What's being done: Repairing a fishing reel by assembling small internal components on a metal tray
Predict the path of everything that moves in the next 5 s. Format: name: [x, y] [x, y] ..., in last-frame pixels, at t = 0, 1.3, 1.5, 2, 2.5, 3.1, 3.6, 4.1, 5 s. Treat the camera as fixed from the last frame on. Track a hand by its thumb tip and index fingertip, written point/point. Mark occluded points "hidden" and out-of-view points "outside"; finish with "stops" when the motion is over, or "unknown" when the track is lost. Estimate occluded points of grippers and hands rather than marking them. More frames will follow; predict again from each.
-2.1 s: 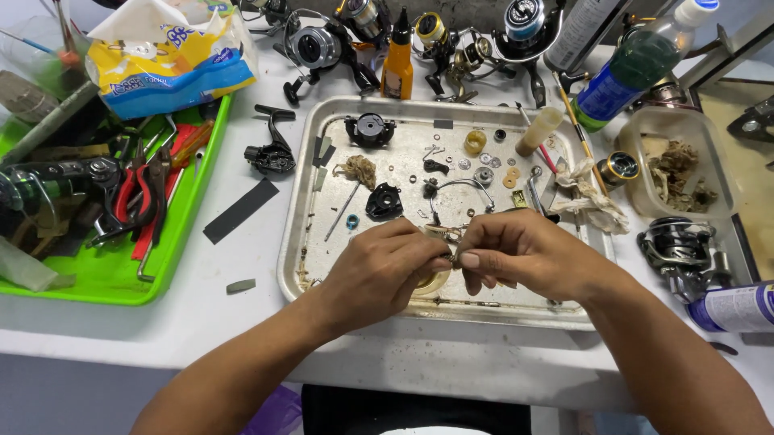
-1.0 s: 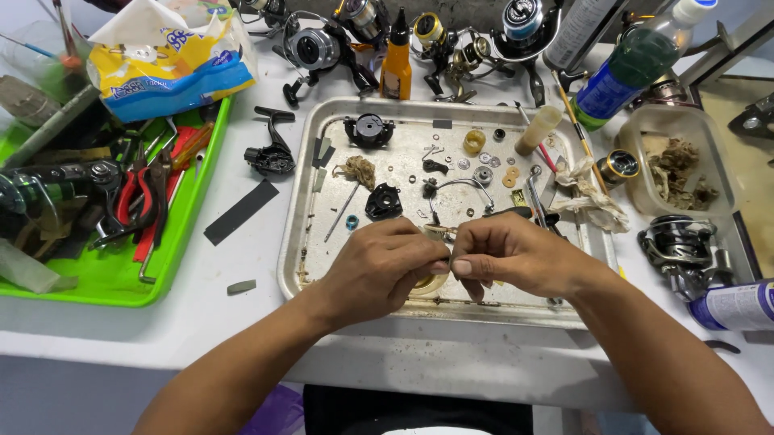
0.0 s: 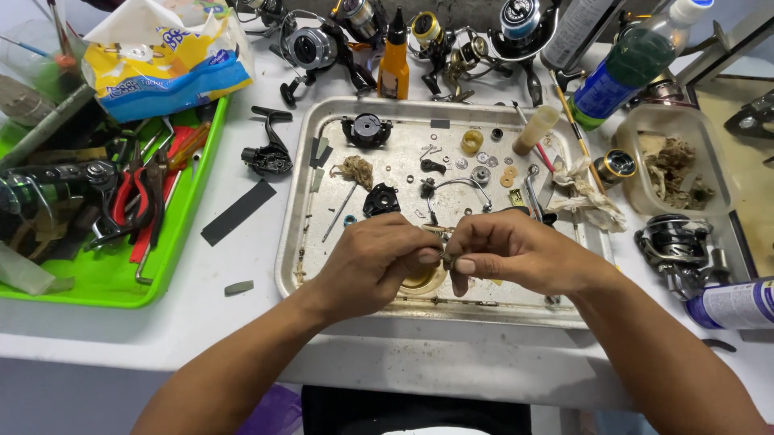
small metal reel gear with shaft: [443, 255] [449, 284] [450, 284] [445, 245] [441, 251] [445, 248] [447, 245] [449, 248] [448, 254]
small gray sandpaper piece: [449, 261] [454, 291] [458, 274] [467, 225] [452, 235] [450, 234] [455, 240] stops
left hand: [434, 251]/[446, 246] [446, 277]/[442, 282] [447, 280]/[444, 284] [430, 250]/[441, 243] [452, 262]/[452, 246] [455, 260]/[458, 260] [455, 264]/[455, 268] [455, 267]/[456, 273] [459, 266]/[450, 267]
right hand: [455, 266]/[448, 271] [453, 300]/[464, 306] [452, 307]/[462, 311] [483, 220]/[471, 219] [452, 243]/[457, 232] [450, 241]/[448, 231] [450, 258]/[449, 242] [460, 248]/[455, 243] [451, 248]/[449, 244]

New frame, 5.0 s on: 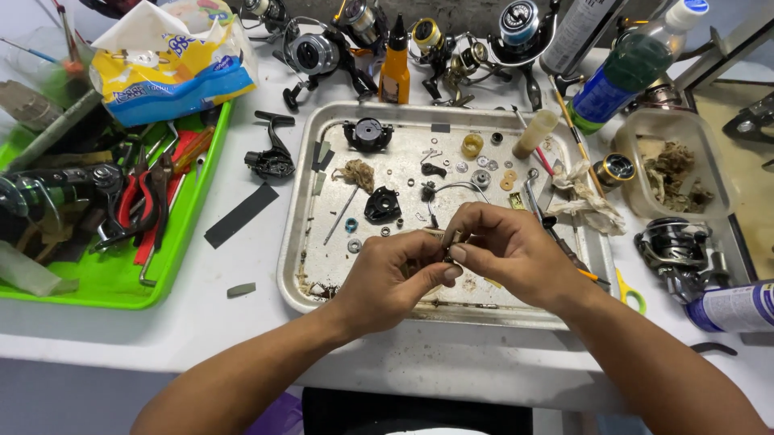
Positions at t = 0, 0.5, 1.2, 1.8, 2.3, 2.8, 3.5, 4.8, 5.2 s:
small metal reel gear with shaft: [447, 256] [446, 252] [445, 250] [443, 247] [449, 249] [443, 246] [442, 250] [450, 249] [441, 239]
right hand: [451, 250]/[449, 246] [452, 246]/[448, 243] [456, 235]/[451, 240] [443, 257]/[447, 251] [452, 254]/[457, 250] [438, 264]/[448, 254] [442, 266]/[454, 259] [460, 247]/[454, 247] [466, 243]/[463, 220]

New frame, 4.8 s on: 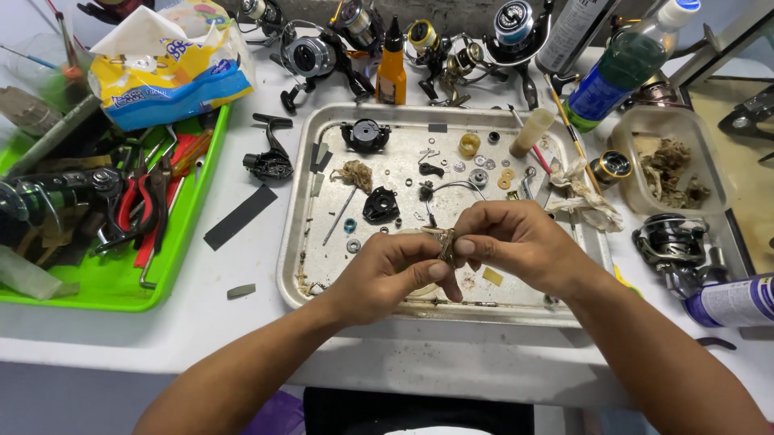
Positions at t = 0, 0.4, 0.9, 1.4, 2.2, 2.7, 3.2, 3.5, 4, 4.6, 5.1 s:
small metal reel gear with shaft: [447, 248] [438, 238] [440, 256] [443, 263] [445, 266] [444, 266] [441, 269] [442, 269] [443, 259] [442, 247] [441, 247]
small gray sandpaper piece: [455, 244] [452, 240] [447, 251] [451, 256] [453, 257] [451, 258] [450, 258] [449, 259] [449, 251] stops
left hand: [450, 264]/[459, 274] [447, 260]/[451, 268] [455, 277]/[445, 285] [454, 280]/[438, 289] [452, 280]/[441, 298] [452, 280]/[438, 292] [449, 282]/[432, 288] [448, 283]/[430, 285] [451, 277]/[432, 280] [455, 266]/[440, 266] [452, 266]/[439, 269]
right hand: [457, 246]/[452, 245] [464, 242]/[461, 219] [445, 266]/[439, 248] [448, 268]/[444, 257] [454, 267]/[450, 261] [455, 265]/[454, 264] [448, 270]/[455, 262] [451, 274]/[458, 263] [449, 256]/[448, 255] [450, 246]/[445, 244] [449, 250]/[447, 247]

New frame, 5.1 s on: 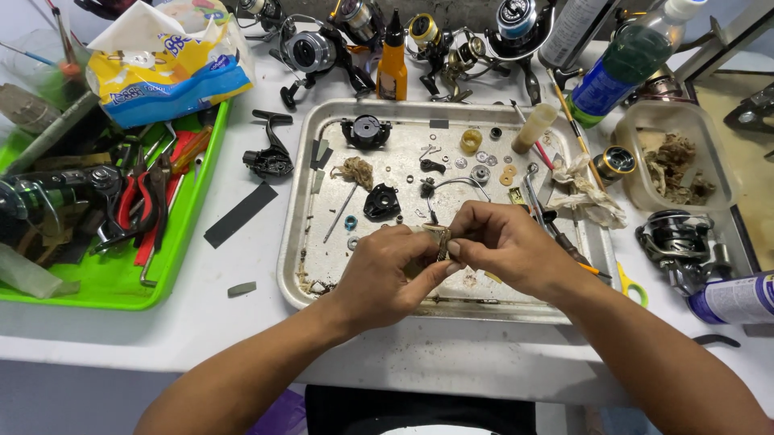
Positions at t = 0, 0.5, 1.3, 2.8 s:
right hand: [451, 246]/[448, 244] [459, 230]/[456, 236] [452, 234]/[457, 245] [443, 244]/[439, 248]

